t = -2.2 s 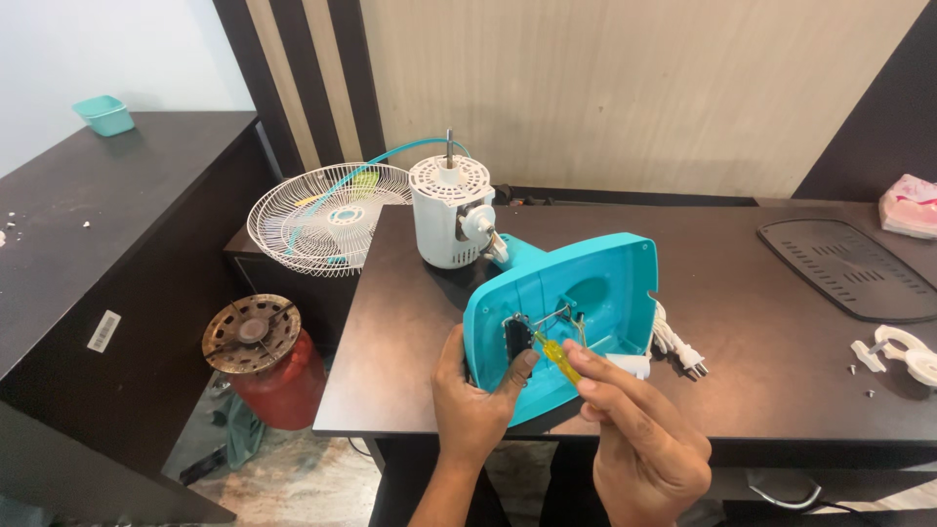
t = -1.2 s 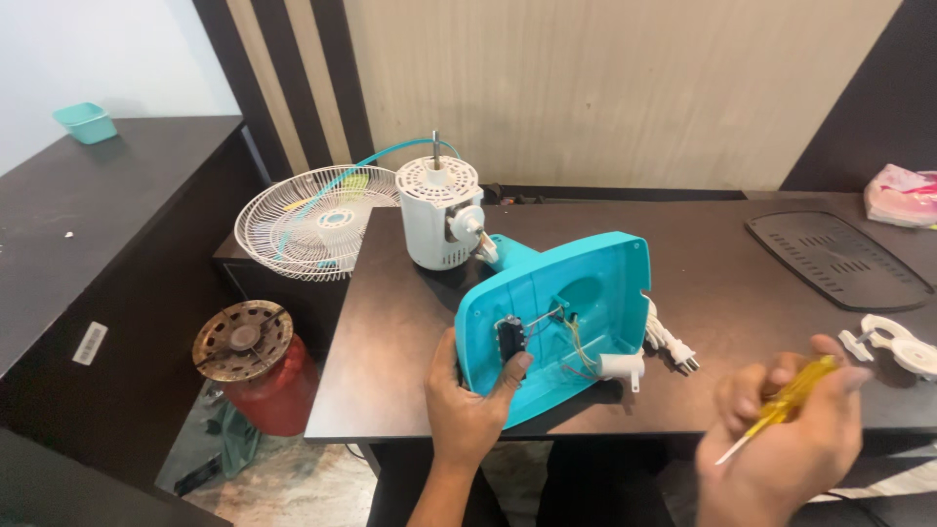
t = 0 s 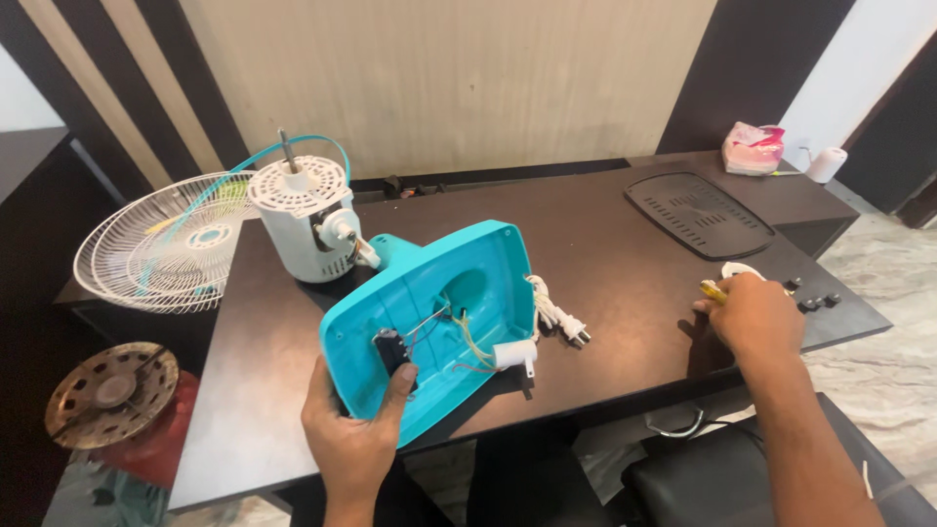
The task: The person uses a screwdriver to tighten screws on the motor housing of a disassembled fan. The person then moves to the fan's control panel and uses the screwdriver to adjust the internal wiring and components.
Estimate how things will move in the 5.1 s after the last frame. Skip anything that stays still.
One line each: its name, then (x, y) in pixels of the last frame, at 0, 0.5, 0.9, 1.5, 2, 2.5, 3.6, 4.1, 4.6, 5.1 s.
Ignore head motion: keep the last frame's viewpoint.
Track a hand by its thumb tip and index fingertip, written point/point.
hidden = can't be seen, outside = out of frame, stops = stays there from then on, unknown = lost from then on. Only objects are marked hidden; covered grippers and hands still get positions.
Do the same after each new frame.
yellow-handled screwdriver: (714, 294) (641, 310) (510, 371) (457, 410) (455, 411) (457, 409) (452, 408) (443, 422) (442, 422) (438, 438)
right hand: (698, 307)/(715, 294) (601, 313)/(601, 299) (461, 372)/(457, 362) (423, 403)/(422, 392) (428, 402)/(435, 380) (428, 404)/(426, 390) (420, 402)/(424, 390) (423, 406)/(422, 389) (424, 407)/(421, 387) (413, 415)/(414, 394)

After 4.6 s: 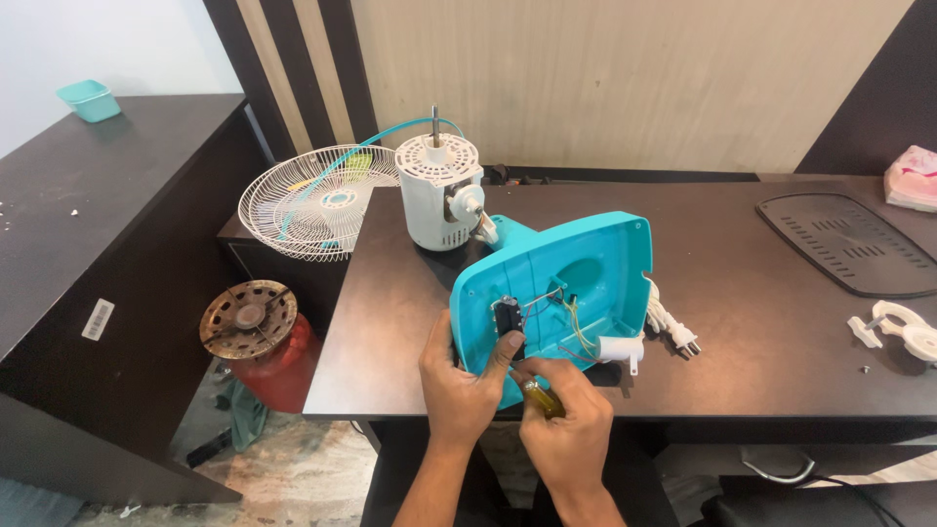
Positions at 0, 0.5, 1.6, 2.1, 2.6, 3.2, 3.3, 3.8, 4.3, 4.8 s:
yellow-handled screwdriver: (542, 398) (539, 411) (557, 403) (543, 407) (622, 383) (573, 384) (574, 385) (571, 381) (567, 394) (578, 417)
right hand: (525, 381)/(527, 361) (516, 385)/(521, 366) (528, 380)/(541, 359) (531, 384)/(534, 362) (604, 370)/(599, 355) (573, 385)/(590, 362) (573, 386)/(592, 363) (564, 382)/(587, 359) (555, 397)/(586, 375) (586, 412)/(602, 384)

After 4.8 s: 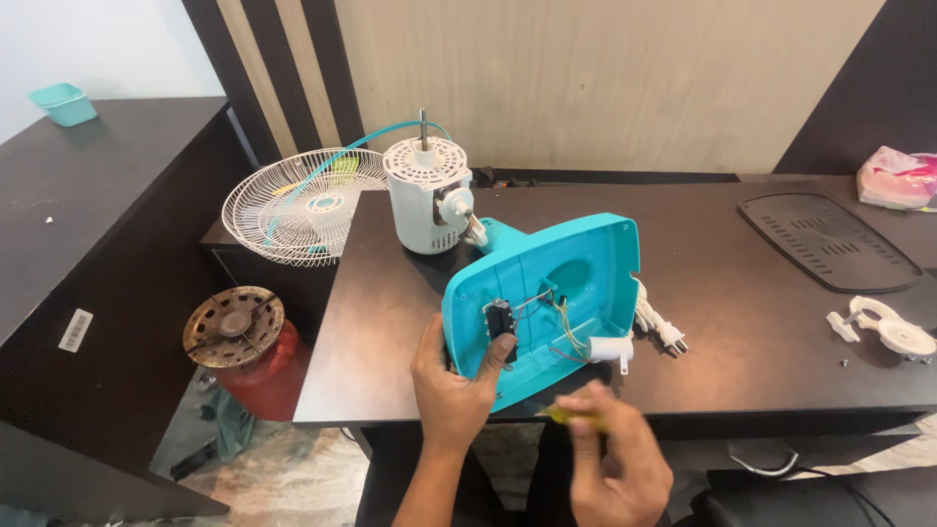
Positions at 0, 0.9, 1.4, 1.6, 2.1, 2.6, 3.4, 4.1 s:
yellow-handled screwdriver: (571, 417) (523, 399) (589, 392) (570, 397) (551, 403) (543, 405) stops
small metal screw: hidden hidden (534, 372) (521, 374) (507, 373) stops
right hand: (579, 412)/(594, 383) (504, 400)/(508, 389) (540, 377)/(543, 366) (526, 382)/(526, 363) (517, 381)/(530, 357) (509, 378)/(514, 366) (506, 379)/(518, 373) (510, 387)/(524, 372)

